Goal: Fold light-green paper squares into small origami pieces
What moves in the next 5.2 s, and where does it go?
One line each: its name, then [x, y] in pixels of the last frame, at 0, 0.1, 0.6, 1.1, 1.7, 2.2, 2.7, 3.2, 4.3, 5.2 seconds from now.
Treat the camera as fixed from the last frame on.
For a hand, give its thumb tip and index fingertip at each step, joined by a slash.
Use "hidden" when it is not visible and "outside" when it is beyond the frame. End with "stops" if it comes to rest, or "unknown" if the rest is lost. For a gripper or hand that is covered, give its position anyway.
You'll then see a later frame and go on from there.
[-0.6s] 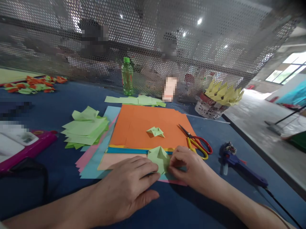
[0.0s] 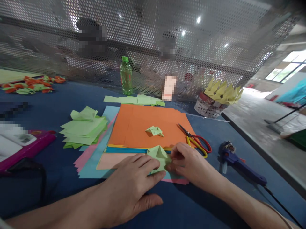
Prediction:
left hand: [164, 202]/[167, 178] [163, 199]/[166, 178] [161, 194]/[164, 180] [157, 189]/[158, 185] [152, 196]/[158, 187] [158, 199]/[161, 181] [161, 205]/[162, 181] [161, 203]/[163, 178] [163, 206]/[164, 181] [144, 153]/[152, 145]
right hand: [170, 165]/[174, 160] [170, 164]/[175, 159] [176, 159]/[174, 157] [175, 157]/[160, 160] [168, 164]/[163, 168] [170, 173]/[169, 175] [170, 166]/[172, 169] [171, 166]/[172, 169] [174, 162]/[174, 161] [173, 152]/[179, 160]

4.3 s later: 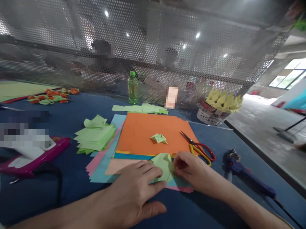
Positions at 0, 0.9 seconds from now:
left hand: [168, 212]/[169, 188] [149, 160]/[157, 152]
right hand: [178, 170]/[178, 169] [177, 160]/[183, 168]

